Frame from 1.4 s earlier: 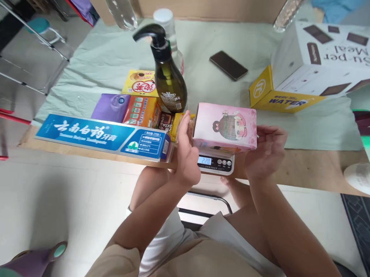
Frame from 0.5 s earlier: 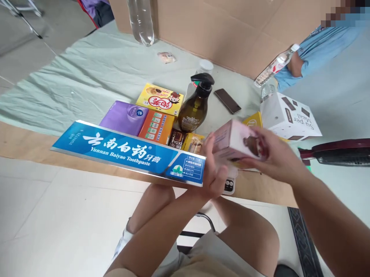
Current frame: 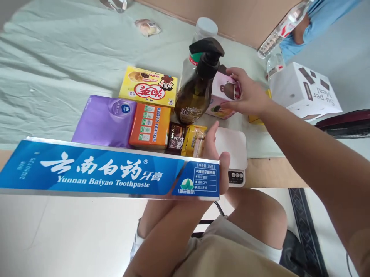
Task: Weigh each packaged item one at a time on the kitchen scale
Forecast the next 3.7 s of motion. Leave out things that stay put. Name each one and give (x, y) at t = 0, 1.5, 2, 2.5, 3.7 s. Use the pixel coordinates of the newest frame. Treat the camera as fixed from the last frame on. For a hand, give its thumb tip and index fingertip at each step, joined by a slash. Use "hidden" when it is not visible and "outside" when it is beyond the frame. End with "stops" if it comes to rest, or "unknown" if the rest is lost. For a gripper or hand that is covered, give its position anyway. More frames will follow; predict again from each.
white Super Meal box: (305, 94) (307, 89) (315, 115) (258, 145) (259, 146)
right hand: (218, 108)/(222, 78) (304, 120)/(311, 111) (330, 147)/(312, 144) (293, 171)/(268, 163) unknown

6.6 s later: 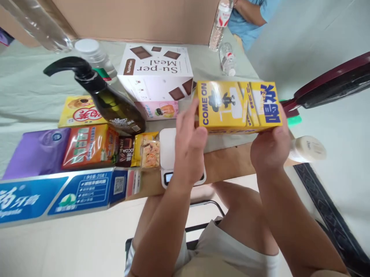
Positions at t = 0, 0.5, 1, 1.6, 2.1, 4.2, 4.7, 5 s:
yellow WATER box: (239, 106) (187, 131) (192, 133) (191, 134) (155, 40) stops
left hand: (206, 125)/(202, 100) (137, 129)/(150, 123) (163, 133)/(154, 119) (151, 132)/(145, 117) unknown
right hand: (272, 126)/(268, 103) (224, 145)/(218, 131) (232, 143)/(220, 131) (237, 133)/(231, 128) (241, 130)/(235, 122) unknown

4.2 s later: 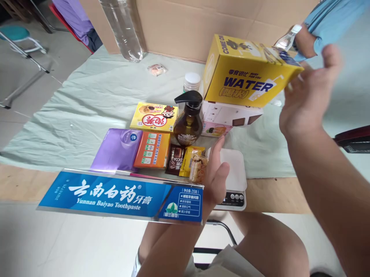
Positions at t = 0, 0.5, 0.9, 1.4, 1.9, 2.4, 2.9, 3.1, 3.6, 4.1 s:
cream Dove jar: (342, 198) (342, 198) (342, 198) (338, 190) (293, 167) (240, 162) (247, 166) (247, 166) (251, 166) (259, 169)
left hand: (225, 160)/(223, 137) (266, 182)/(269, 161) (330, 195)/(319, 181) outside/(369, 191) (334, 207)/(311, 159) (253, 180)/(230, 146) (233, 176)/(232, 148) (238, 176)/(241, 153) (238, 173)/(237, 157) (257, 188)/(255, 171)

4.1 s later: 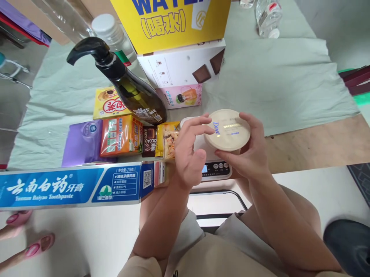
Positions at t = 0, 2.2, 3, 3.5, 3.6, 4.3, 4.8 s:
cream Dove jar: (227, 131) (219, 87) stops
blue toothpaste box: (72, 186) (63, 198) (222, 139) (234, 134) (227, 129) (225, 141) (225, 141)
right hand: (213, 152)/(239, 116) (145, 219)/(150, 167) (294, 127)/(270, 113) (290, 115)/(270, 107) (287, 110)/(267, 101) (295, 131)/(277, 114) (291, 127)/(273, 111)

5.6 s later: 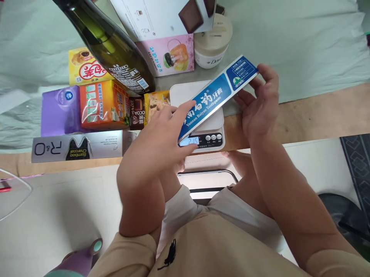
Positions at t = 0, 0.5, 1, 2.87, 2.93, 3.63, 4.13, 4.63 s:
blue toothpaste box: (213, 96) (297, 111) (285, 119) (296, 125) stops
silver R&O bamboo charcoal box: (81, 146) (81, 146) (81, 146) (87, 147) (87, 141) (194, 99) (187, 106) (177, 105)
left hand: (196, 142)/(195, 105) (250, 142)/(268, 120) (242, 132)/(267, 112) outside outside (165, 121)/(174, 117) (176, 128)/(173, 130) (153, 106)/(157, 107)
right hand: (264, 82)/(255, 70) (348, 91)/(346, 97) (337, 112)/(349, 105) (120, 156)/(117, 131) (122, 149)/(127, 122) (269, 73)/(260, 74) (248, 67)/(245, 66) (281, 65)/(270, 57)

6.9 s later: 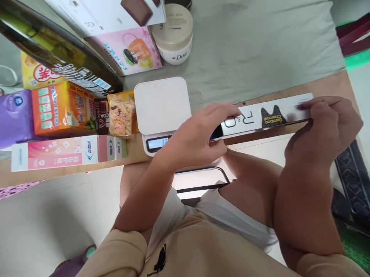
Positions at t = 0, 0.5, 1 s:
silver R&O bamboo charcoal box: (267, 116) (263, 118) (204, 138)
left hand: (215, 134)/(241, 117) (218, 137)/(233, 104) (141, 140)/(147, 109)
right hand: (312, 110)/(302, 108) (319, 113)/(321, 106) (171, 164)/(184, 156)

